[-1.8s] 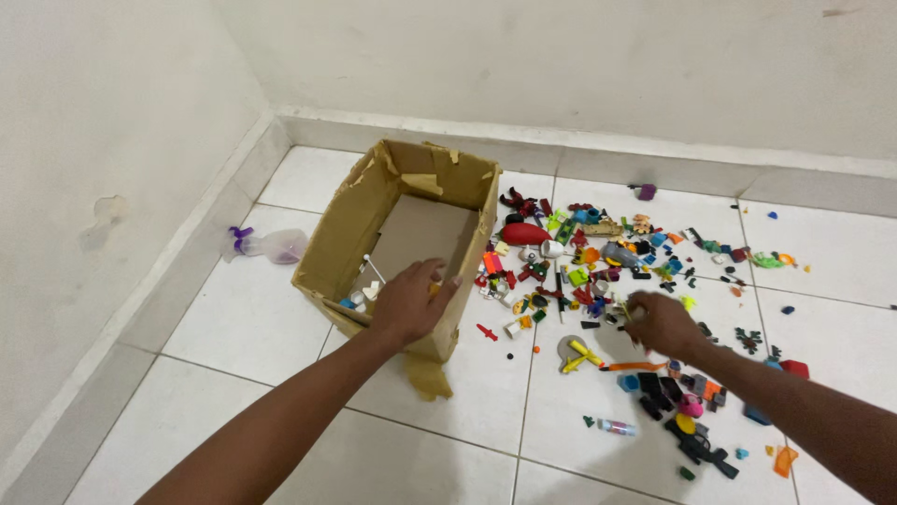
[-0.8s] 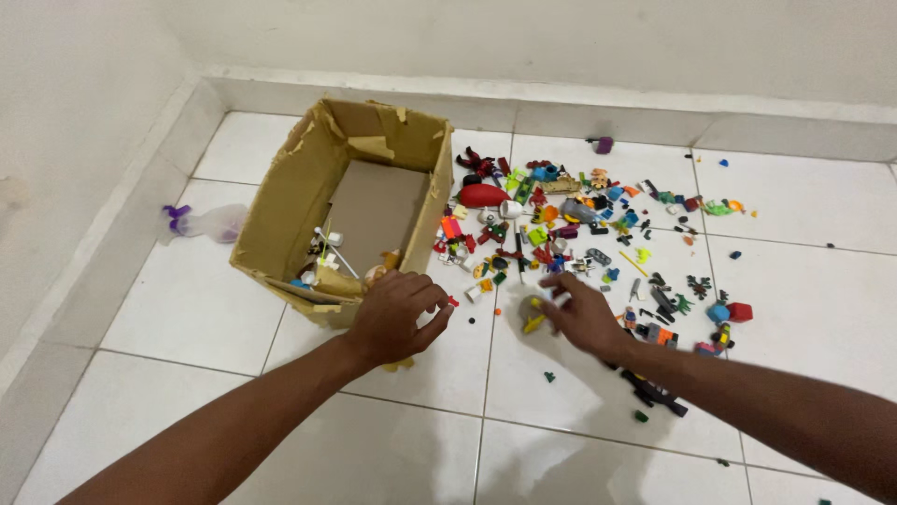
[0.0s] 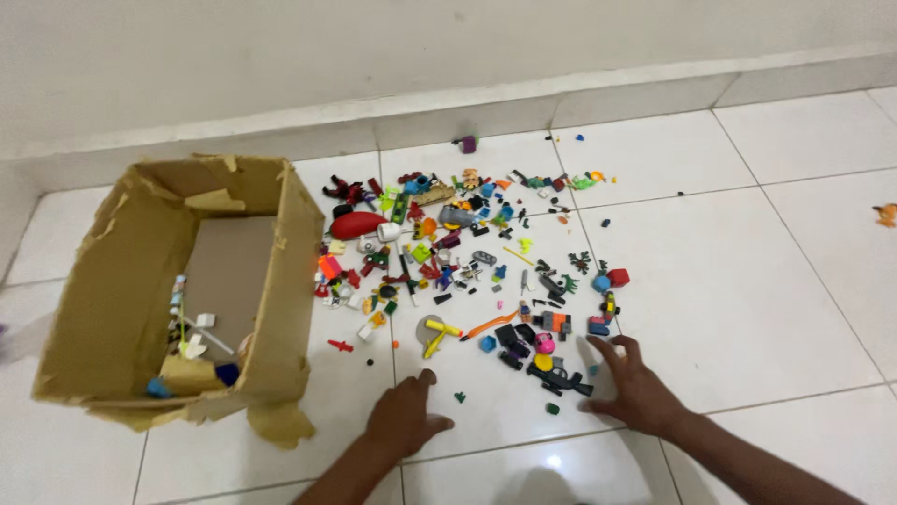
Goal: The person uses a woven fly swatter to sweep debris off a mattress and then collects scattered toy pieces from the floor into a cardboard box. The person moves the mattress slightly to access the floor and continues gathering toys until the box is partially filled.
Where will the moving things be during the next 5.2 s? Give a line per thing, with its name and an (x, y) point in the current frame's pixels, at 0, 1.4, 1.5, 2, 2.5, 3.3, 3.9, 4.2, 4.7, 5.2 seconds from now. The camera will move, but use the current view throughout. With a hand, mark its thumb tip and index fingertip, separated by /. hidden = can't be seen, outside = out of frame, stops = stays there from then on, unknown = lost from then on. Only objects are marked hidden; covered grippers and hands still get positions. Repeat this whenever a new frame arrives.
black toy gun: (561, 380) (284, 224) (188, 248) (203, 284) stops
left hand: (447, 431)/(430, 389) (102, 317)/(90, 289) (111, 319)/(104, 292) (245, 354)/(240, 324) (226, 366)/(213, 340) (202, 386)/(192, 363) (216, 410)/(199, 366) (222, 401)/(205, 364) (197, 373)/(176, 343) (191, 364)/(179, 344)
right hand: (588, 410)/(591, 337) (312, 269)/(289, 202) (326, 254)/(298, 195) (500, 366)/(474, 311) (489, 308)/(488, 283) (375, 361)/(344, 314) (340, 363)/(324, 350) (374, 293)/(373, 289) (334, 283)/(325, 230) (341, 282)/(325, 220)

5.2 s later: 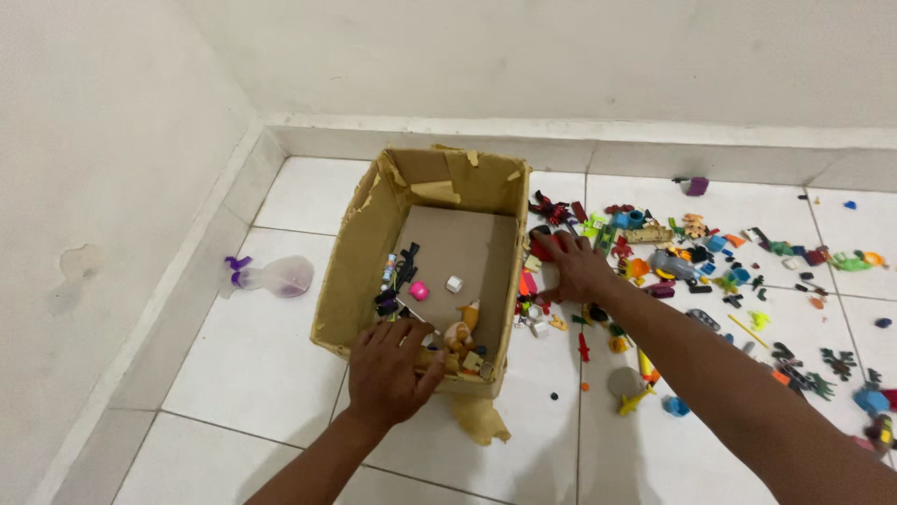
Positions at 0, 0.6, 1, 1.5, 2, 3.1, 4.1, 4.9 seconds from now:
red toy chili pepper: (544, 245) (654, 261) (595, 294) (647, 334) (428, 310) (419, 229) stops
left hand: (441, 354)/(430, 330) (443, 360)/(431, 334) (644, 388)/(611, 326) (462, 326)/(429, 274) (473, 362)/(451, 308) (488, 383)/(467, 349) (512, 446)/(504, 406) outside
right hand: (540, 299)/(538, 233) (644, 281)/(660, 251) (616, 294)/(618, 282) (655, 352)/(675, 321) (635, 363)/(638, 296) (675, 357)/(664, 336) (623, 337)/(608, 298) outside

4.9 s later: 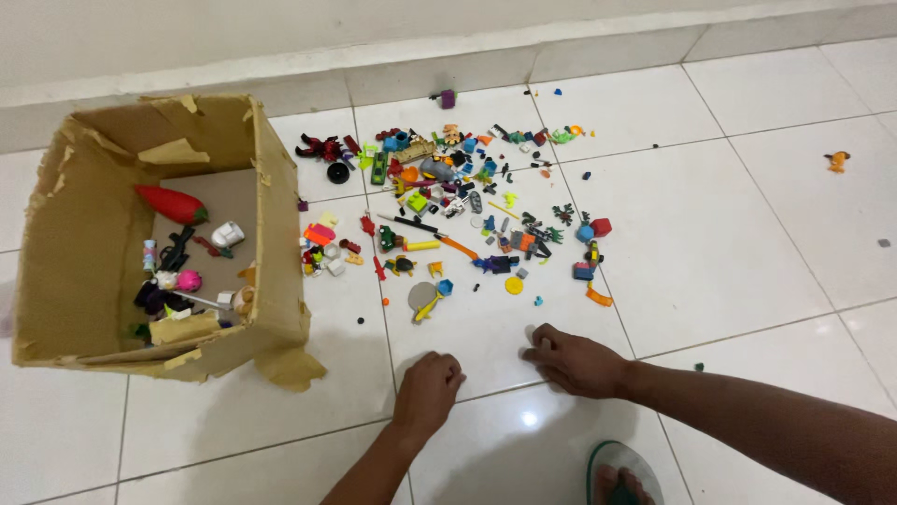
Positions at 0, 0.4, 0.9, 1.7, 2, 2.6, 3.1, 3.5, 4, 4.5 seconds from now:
yellow plastic disc: (514, 285) (514, 285) (422, 243) (236, 160) (207, 199) (158, 265) stops
left hand: (462, 377)/(454, 376) (335, 256)/(333, 249) (165, 336)/(150, 320) (164, 325)/(154, 310) (220, 341)/(194, 308) (239, 342)/(209, 290) (233, 350)/(204, 302) (232, 354)/(207, 309) (234, 348)/(213, 309) (236, 353)/(216, 309)
right hand: (544, 369)/(527, 346) (537, 288)/(527, 259) (474, 294)/(472, 263) (298, 187)/(304, 151) (418, 313)/(375, 239) (387, 268)/(370, 246) (338, 186)/(343, 191) (359, 266)/(355, 213) (421, 298)/(419, 288) (390, 255)/(389, 246)

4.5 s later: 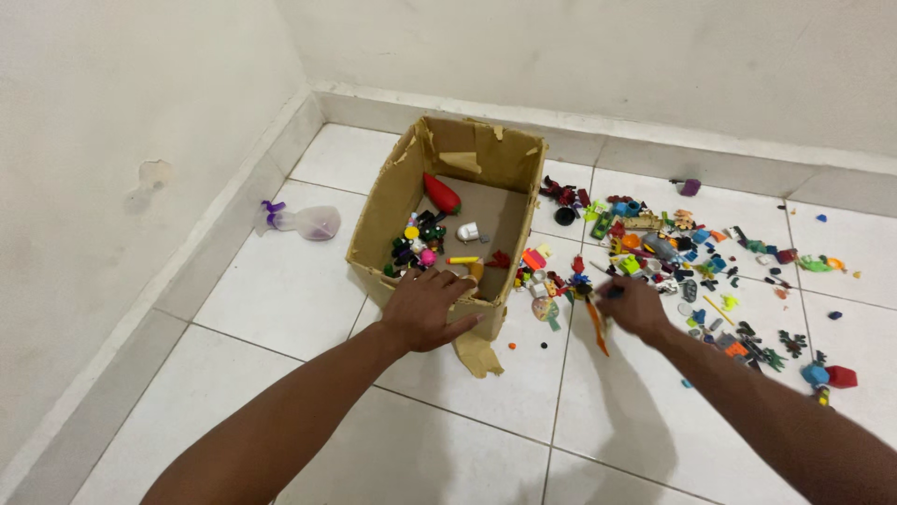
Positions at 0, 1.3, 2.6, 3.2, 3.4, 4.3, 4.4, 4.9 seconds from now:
blue toy block: hidden hidden outside outside outside outside outside (811, 417)
left hand: (477, 319)/(471, 281) (478, 309)/(473, 277) (526, 280)/(513, 246) (601, 357)/(600, 323) (639, 377)/(635, 344) (762, 441)/(760, 439) (696, 351)/(696, 345) (454, 254)/(444, 237)
right hand: (595, 301)/(596, 293) (527, 295)/(526, 257) (637, 226)/(641, 200) (813, 409)/(856, 360) (831, 410)/(873, 368) (890, 468)/outside (881, 456)/(893, 442) (866, 450)/(881, 442)

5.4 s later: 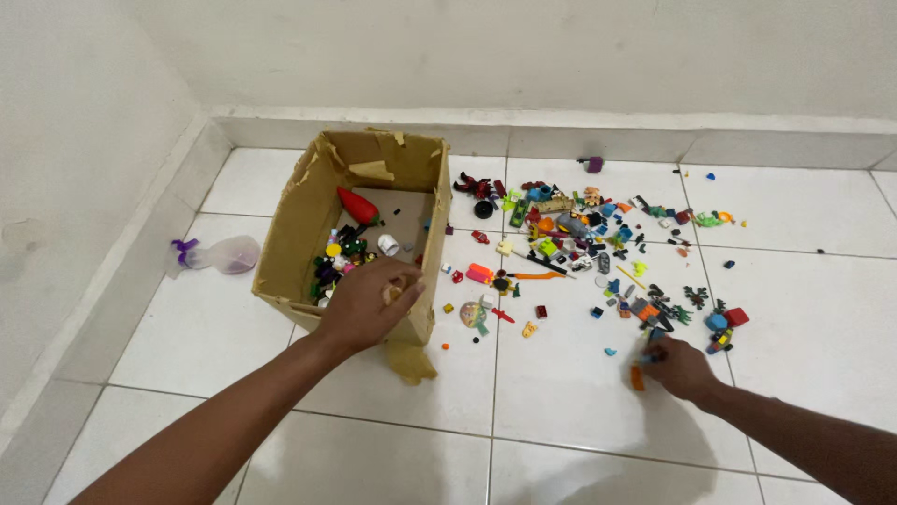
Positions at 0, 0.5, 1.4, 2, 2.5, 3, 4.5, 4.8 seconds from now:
blue toy block: (652, 351) (323, 218) (375, 231) (375, 231) (375, 231) (375, 231) hidden hidden
curved orange toy piece: (636, 376) (591, 369) (598, 334) hidden hidden hidden hidden hidden
red toy block: (736, 317) (736, 317) (736, 303) (557, 204) (441, 193) stops
round toy paddle: (472, 314) (472, 314) (472, 314) (472, 314) hidden hidden (468, 328) (494, 336)
left hand: (417, 287)/(415, 276) (407, 250)/(399, 241) (596, 335)/(590, 330) (457, 273)/(448, 246) (500, 336)/(503, 303) (504, 290)/(503, 283) (454, 353)/(459, 343) (493, 352)/(489, 316)
right hand: (637, 364)/(644, 355) (623, 311)/(625, 286) (704, 319)/(727, 292) (565, 196)/(550, 195) (674, 360)/(682, 314) (657, 342)/(658, 331) (608, 359)/(614, 348) (565, 300)/(569, 310)

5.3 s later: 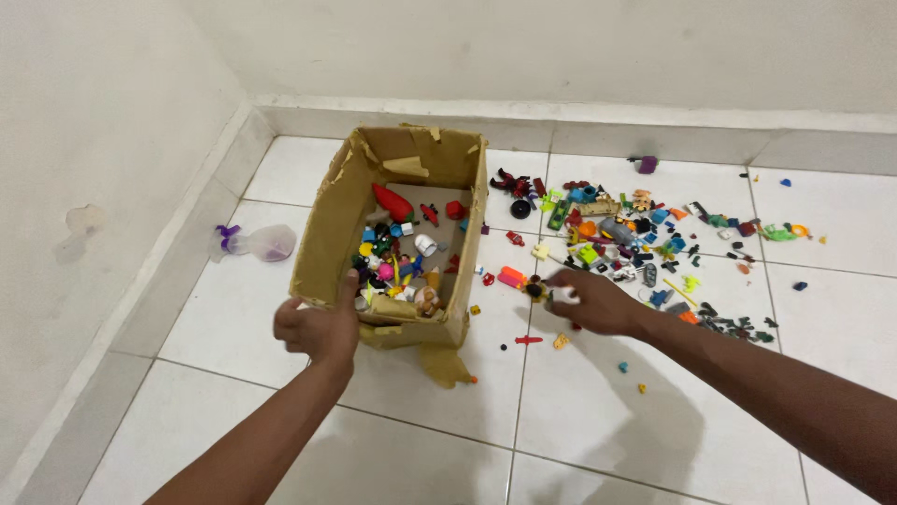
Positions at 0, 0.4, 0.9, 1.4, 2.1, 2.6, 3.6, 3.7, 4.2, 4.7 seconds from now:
cardboard box: (395, 236) (420, 194) (473, 197) (543, 203) (441, 191) (450, 191) (491, 171) stops
round toy paddle: (511, 262) (493, 156) stops
left hand: (362, 277)/(298, 297) (369, 244)/(329, 224) (412, 239)/(382, 209) (452, 213)/(412, 193) (387, 237)/(352, 245) (392, 258)/(379, 240) (478, 390)/(479, 382) (476, 388)/(474, 384) (483, 180)/(455, 156) (515, 351)/(515, 329)
right hand: (549, 305)/(549, 284) (614, 350)/(615, 338) (679, 351)/(678, 330) (727, 381)/(738, 328) (698, 371)/(708, 325) (627, 372)/(622, 355) (599, 382)/(597, 365) (589, 382)/(588, 371) (595, 222)/(599, 204) (555, 323)/(565, 306)

